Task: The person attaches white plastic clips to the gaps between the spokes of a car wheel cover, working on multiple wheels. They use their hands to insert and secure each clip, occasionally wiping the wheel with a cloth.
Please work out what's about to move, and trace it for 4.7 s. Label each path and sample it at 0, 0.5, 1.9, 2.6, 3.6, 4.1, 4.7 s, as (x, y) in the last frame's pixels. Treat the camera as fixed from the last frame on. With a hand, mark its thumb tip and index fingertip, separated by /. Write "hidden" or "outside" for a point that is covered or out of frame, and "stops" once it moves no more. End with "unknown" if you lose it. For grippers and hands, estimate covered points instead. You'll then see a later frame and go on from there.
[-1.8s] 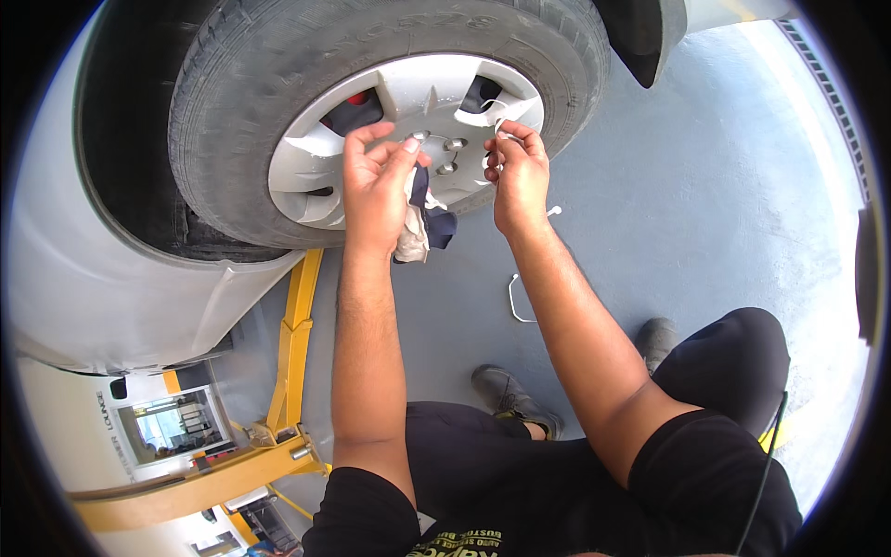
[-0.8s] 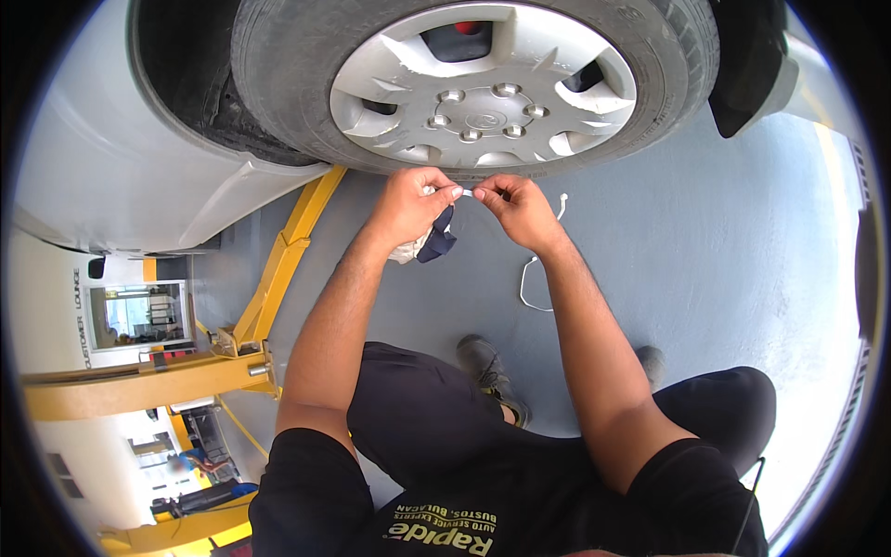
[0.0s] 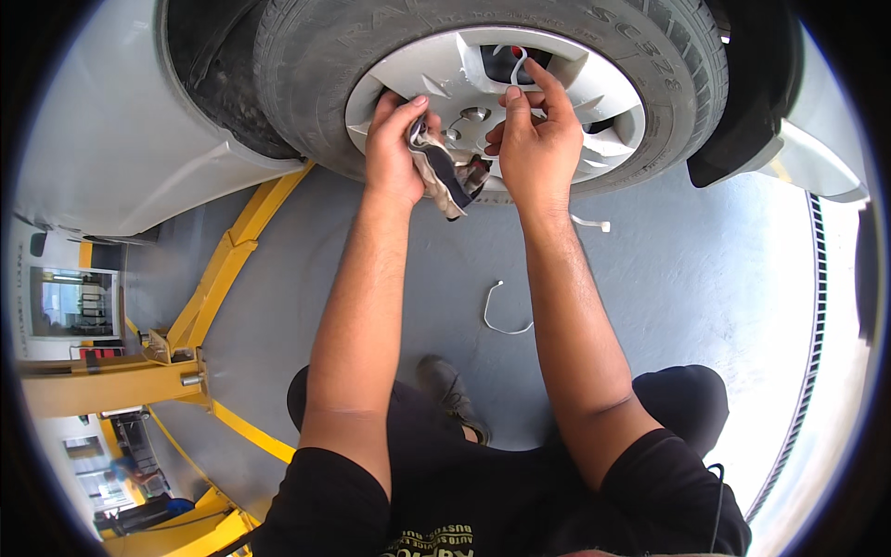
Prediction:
white plastic zip tie: (515, 78) (516, 74) (555, 130) (499, 68) (526, 131) (535, 139) (540, 117)
navy and beige cloth rag: (445, 173) (438, 177) (414, 167) (399, 170) (414, 168) (434, 170) (436, 176)
left hand: (420, 101)/(419, 84) (431, 112)/(446, 76) (409, 96)/(443, 91) (394, 95)/(395, 133) (410, 97)/(436, 95) (437, 107)/(468, 83) (443, 106)/(460, 73)
right hand: (515, 94)/(523, 67) (505, 80)/(509, 59) (537, 72)/(541, 62) (511, 97)/(504, 77) (492, 93)/(489, 71) (498, 81)/(511, 106) (497, 93)/(500, 102)

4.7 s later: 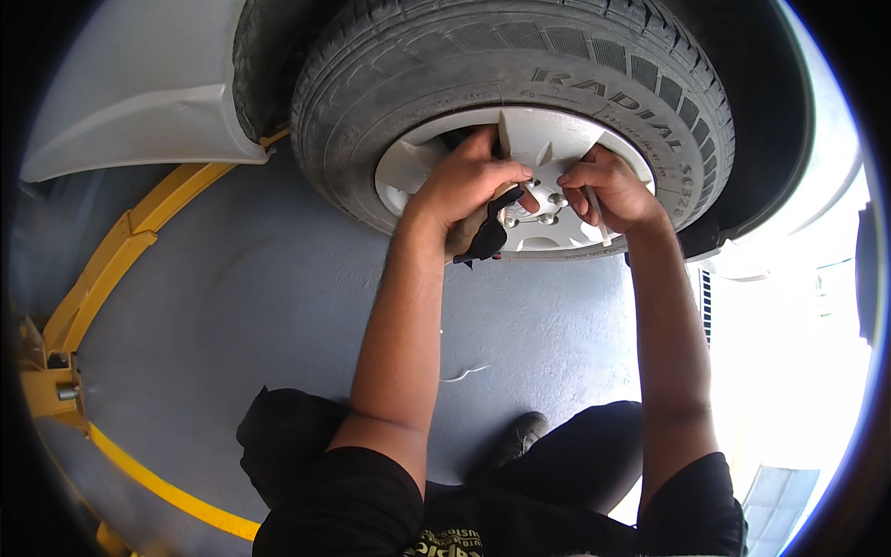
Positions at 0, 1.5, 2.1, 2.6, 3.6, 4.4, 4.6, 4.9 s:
white plastic zip tie: (596, 212) hidden (601, 213) (585, 212) (611, 238) (650, 273) (652, 267) (660, 256)
navy and beige cloth rag: (480, 233) (494, 235) (491, 236) (481, 233) (585, 289) (640, 311) (649, 323) (634, 331)
left hand: (531, 172)/(534, 140) (527, 170)/(534, 153) (527, 179)/(522, 146) (529, 175)/(532, 149) (608, 226)/(605, 225) (650, 278)/(668, 256) (661, 276)/(668, 250) (660, 268)/(654, 268)
right hand: (565, 175)/(561, 183) (590, 181)/(606, 202) (574, 182)/(570, 199) (569, 168)/(552, 157) (621, 256)/(606, 258) (666, 253)/(655, 251) (668, 254)/(657, 254) (673, 247)/(663, 242)

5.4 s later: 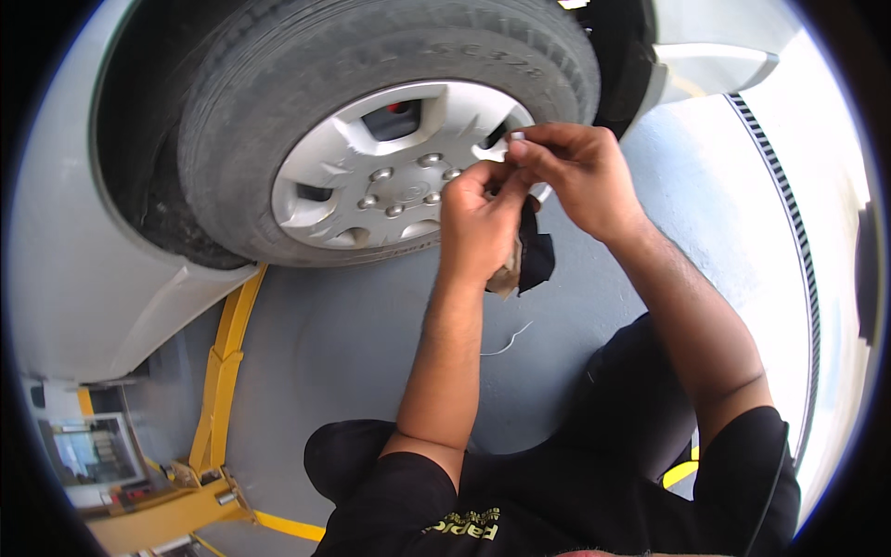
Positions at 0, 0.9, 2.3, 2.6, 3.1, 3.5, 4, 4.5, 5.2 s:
white plastic zip tie: (515, 145) hidden (479, 215) (476, 208) (478, 215) (469, 222) (396, 190) (348, 176) (344, 185)
navy and beige cloth rag: (522, 258) (532, 241) (431, 283) (424, 270) (446, 239) (435, 253) (394, 279) (336, 272) (370, 276)
left hand: (532, 169)/(536, 182) (504, 169)/(514, 184) (397, 194)/(421, 238) (376, 187)/(418, 211) (434, 178)/(424, 155) (385, 171)/(409, 178) (382, 201)/(404, 192) (324, 197)/(338, 203) (332, 204)/(346, 208)
right hand: (518, 148)/(517, 145) (505, 135)/(511, 142) (465, 191)/(462, 197) (461, 174)/(457, 176) (457, 184)/(455, 176) (447, 212)/(432, 188) (400, 161)/(414, 142) (379, 144)/(387, 142) (364, 137)/(363, 130)

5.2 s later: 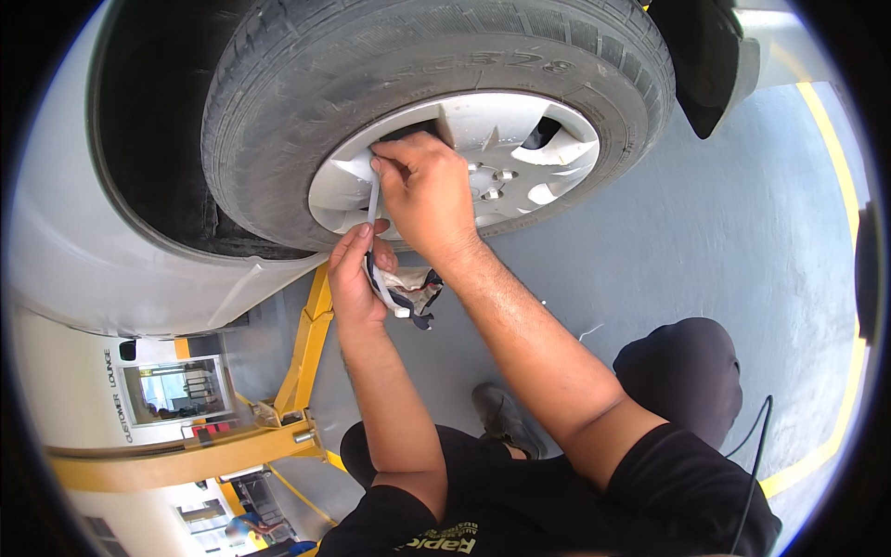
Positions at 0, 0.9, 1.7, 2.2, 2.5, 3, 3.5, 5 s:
white plastic zip tie: (373, 206) (435, 208) (489, 204) (500, 208) (503, 208) (518, 227) (499, 202) (444, 192)
navy and beige cloth rag: (406, 291) (405, 258) (392, 257) (392, 254) (392, 259) (391, 255) (403, 255) (438, 259)
left hand: (365, 224)/(385, 222) (368, 209)/(373, 171) (356, 199)/(379, 186) (356, 199)/(380, 185) (359, 203)/(382, 179) (361, 203)/(385, 182) (376, 202)/(390, 165) (382, 197)/(381, 167)
right hand: (383, 159)/(383, 150) (407, 127)/(417, 126) (433, 146)/(437, 128) (437, 160)/(433, 129) (428, 149)/(430, 129) (441, 141)/(446, 124) (426, 143)/(428, 129) (414, 143)/(432, 163)

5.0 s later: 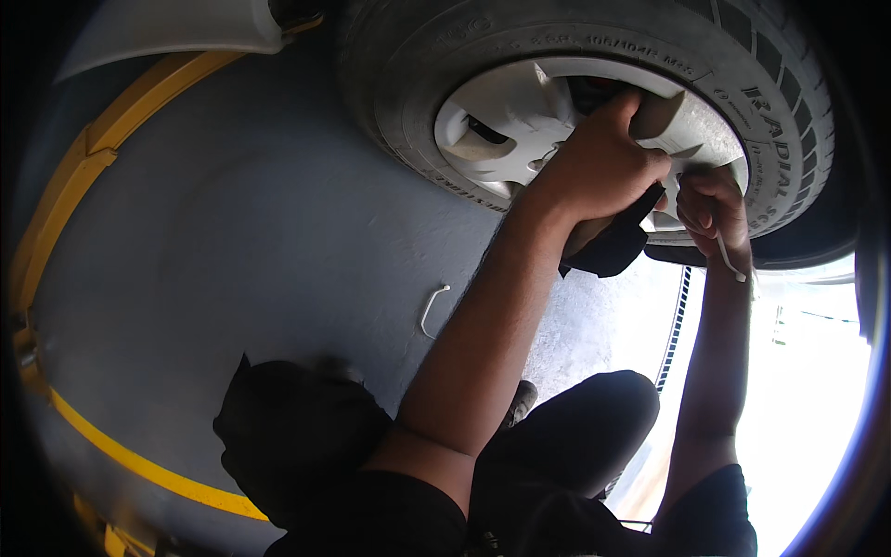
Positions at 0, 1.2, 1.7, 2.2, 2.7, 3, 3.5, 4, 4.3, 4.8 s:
navy and beige cloth rag: (610, 241) (601, 201) (555, 154) (578, 160) (627, 232) (566, 230) (560, 217) (621, 249) (637, 243) (626, 216)
left hand: (653, 155)/(649, 122) (636, 120)/(636, 125) (590, 78)/(594, 101) (605, 82)/(607, 103) (641, 133)/(619, 89) (632, 145)/(613, 114) (656, 152)/(638, 102) (657, 148)/(645, 114) (654, 122)/(637, 105) (662, 124)/(660, 141)
right hand: (698, 172)/(708, 209) (655, 151)/(654, 171) unknown

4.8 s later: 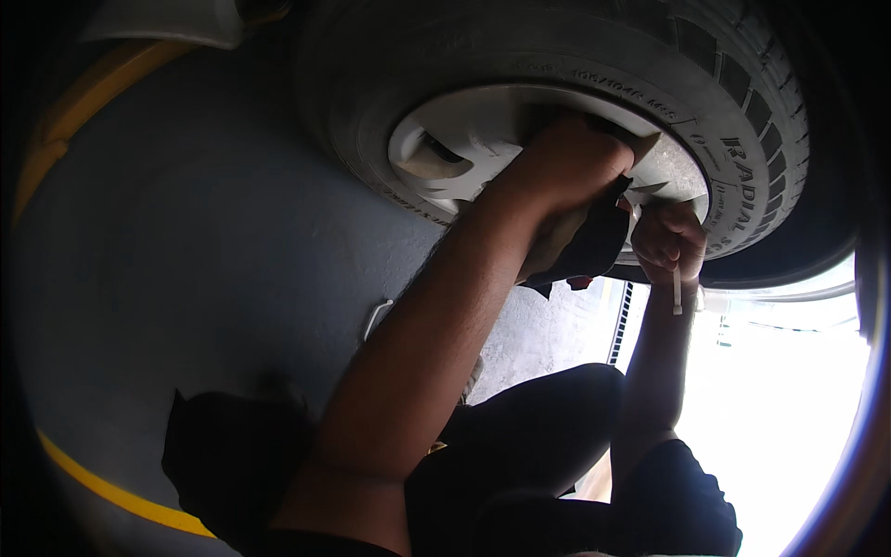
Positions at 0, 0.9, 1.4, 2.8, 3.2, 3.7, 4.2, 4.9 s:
white plastic zip tie: (677, 283) (668, 276) (664, 274) (644, 269) (656, 270) (653, 269) (640, 248) (644, 223)
navy and beige cloth rag: (582, 244) (553, 224) (558, 253) (528, 231) (543, 231) (572, 236) (555, 183) (560, 207)
left hand: (628, 156)/(623, 171) (614, 145)/(604, 163) (595, 173)/(585, 130) (607, 184)/(598, 162) (601, 167)/(598, 154) (596, 116)/(592, 146) (552, 105)/(564, 114) (568, 121)/(574, 125)
right hand: (666, 208)/(666, 227) (651, 208)/(660, 244) (641, 213)/(652, 245) (626, 207)/(619, 207) (634, 207)/(634, 215) (629, 201)/(631, 205) (623, 185)/(620, 196) (633, 201)/(623, 176)

